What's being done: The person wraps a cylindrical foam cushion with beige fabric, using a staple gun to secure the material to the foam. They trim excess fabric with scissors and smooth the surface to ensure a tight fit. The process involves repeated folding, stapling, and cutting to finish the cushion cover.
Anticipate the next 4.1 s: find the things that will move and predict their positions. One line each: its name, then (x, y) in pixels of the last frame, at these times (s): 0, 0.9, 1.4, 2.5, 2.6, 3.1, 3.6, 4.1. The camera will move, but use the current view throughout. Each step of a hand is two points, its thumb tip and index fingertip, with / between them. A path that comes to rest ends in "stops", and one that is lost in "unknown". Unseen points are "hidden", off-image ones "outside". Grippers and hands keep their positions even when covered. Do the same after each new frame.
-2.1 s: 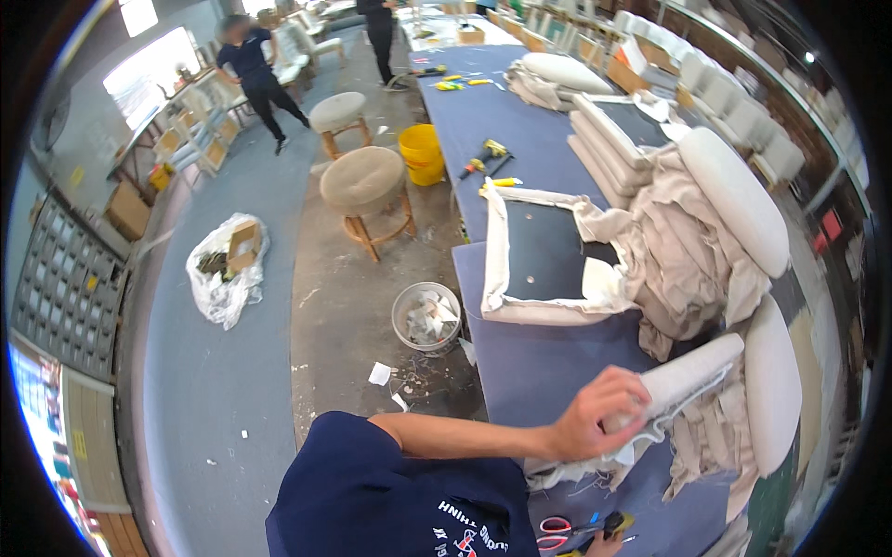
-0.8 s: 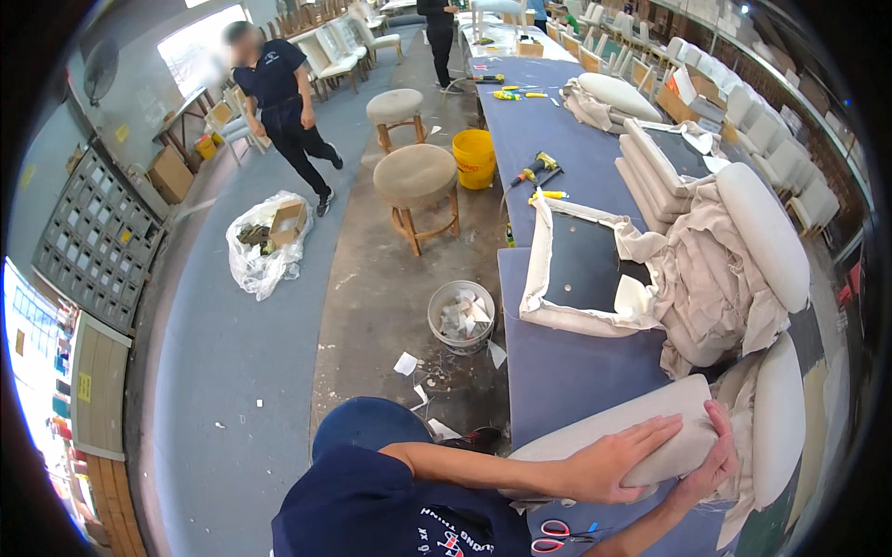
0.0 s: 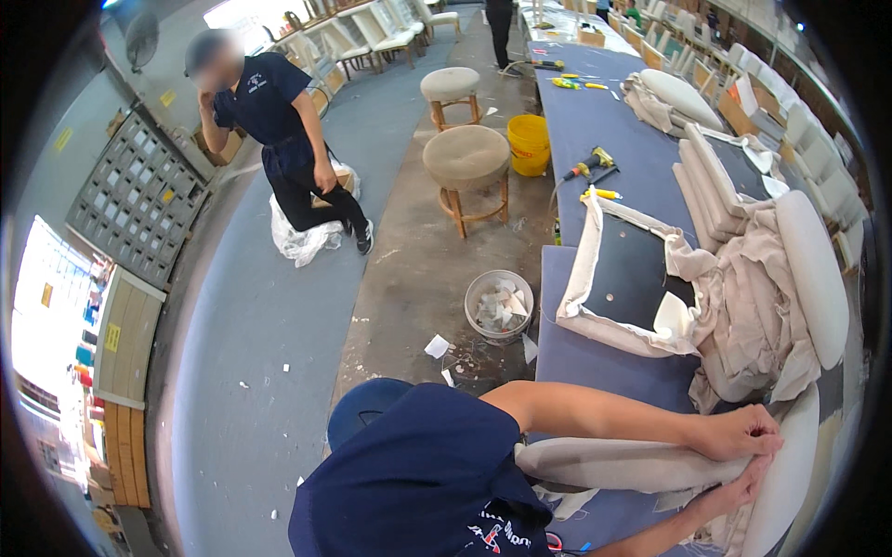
beige fabric-covered seat cushion: (624, 466) (675, 530) (674, 535) (654, 519) (662, 511) (664, 526) (650, 530) (660, 540)
left hand: (771, 453)/(759, 459) (688, 503)/(747, 499) (704, 509)/(759, 521) (675, 551)/outside (673, 551)/outside outside (689, 535)/(742, 552) (702, 495)/(741, 483)
right hand: (765, 459)/(771, 444) outside outside outside outside outside outside outside

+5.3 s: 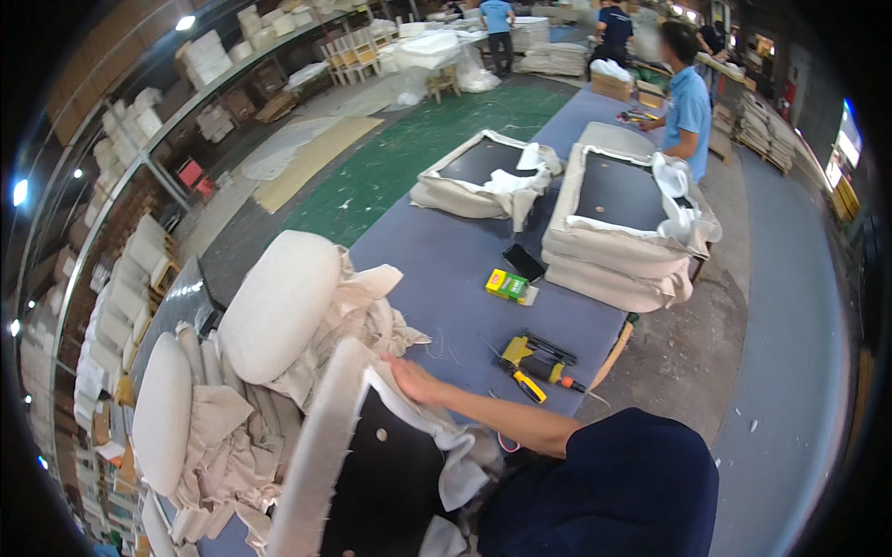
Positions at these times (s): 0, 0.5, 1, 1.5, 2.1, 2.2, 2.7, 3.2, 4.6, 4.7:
beige fabric-covered seat cushion: (369, 466) (421, 414) (359, 458) (373, 506) (387, 491) (387, 496) (398, 496) (389, 456) (396, 513) (397, 513)
yellow and black staple gun: (535, 358) (535, 358) (535, 358) (535, 358) (535, 358) (535, 358) (535, 358) (535, 358) (471, 483) (471, 483)
left hand: outside (377, 475)/(356, 463) (454, 509)/(385, 480) outside/(392, 528) (371, 482)/(321, 396) (361, 440)/(339, 368) (370, 440)/(373, 386) (375, 464)/(361, 393) (413, 483)/(388, 406) (414, 483)/(389, 406)
right hand: (386, 362)/(375, 357) (415, 394)/(398, 334) (361, 476)/(328, 415) (318, 482)/(292, 442) (340, 430)/(331, 423) (347, 435)/(333, 422) (360, 461)/(352, 390) (483, 379)/(495, 338) (512, 491)/(501, 453) (514, 494)/(499, 454)

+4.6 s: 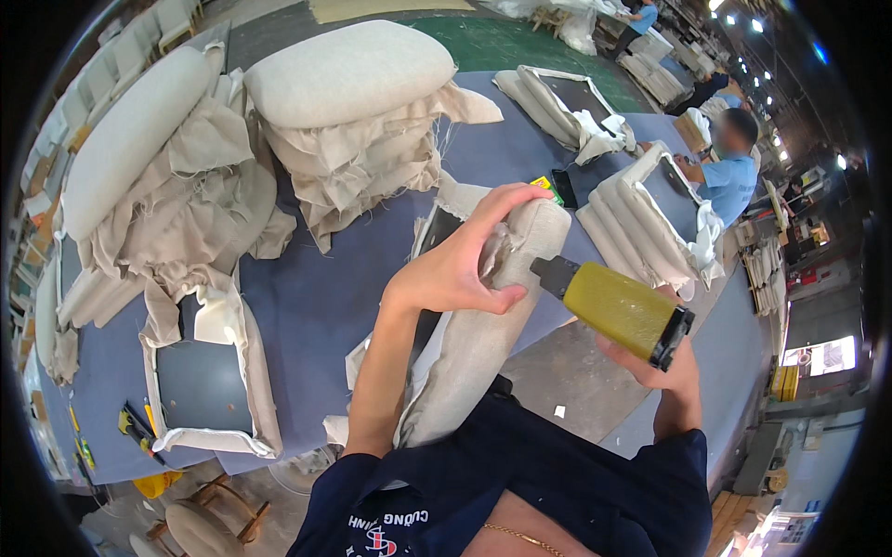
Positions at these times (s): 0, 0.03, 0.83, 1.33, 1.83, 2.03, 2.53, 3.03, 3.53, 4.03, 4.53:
beige fabric-covered seat cushion: (464, 331) (465, 332) (466, 320) (425, 298) (371, 310) (367, 316) (411, 344) (352, 350) (362, 340) (365, 347) (365, 347)
yellow and black staple gun: (616, 309) (614, 310) (597, 326) (644, 291) (548, 269) (543, 265) (544, 277) stops
left hand: (515, 296)/(548, 197) (517, 297)/(549, 197) (506, 292)/(539, 196) (442, 336)/(454, 220) (377, 430)/(317, 338) (396, 435)/(335, 393) (424, 447)/(380, 460) (312, 351)/(273, 341) (409, 348)/(387, 325) (423, 346)/(406, 315) (399, 341)/(388, 311)
right hand: (606, 346)/(621, 299) (605, 350)/(618, 300) (588, 348)/(590, 322) (600, 319)/(605, 290) (536, 281)/(542, 265) (511, 261)/(516, 247) (428, 256)/(404, 264) (469, 323)/(460, 331) (488, 333)/(483, 333) (446, 304)/(445, 279) (334, 265)/(343, 261)

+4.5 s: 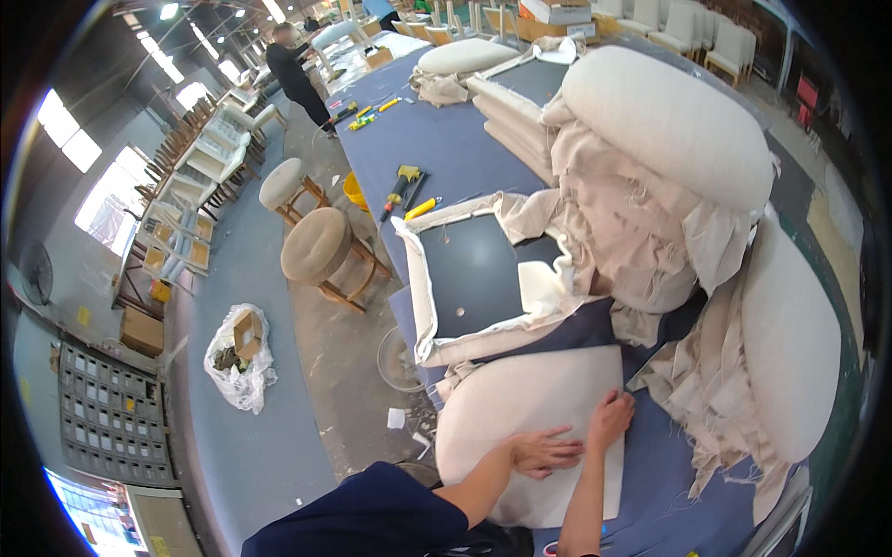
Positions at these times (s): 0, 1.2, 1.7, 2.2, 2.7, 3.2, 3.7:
right hand: (617, 396)/(622, 401) (635, 535)/(638, 533) (639, 512)/(645, 514) (638, 401)/(638, 394) (626, 356)/(633, 360) (619, 354)/(630, 353) (654, 406)/(660, 407)

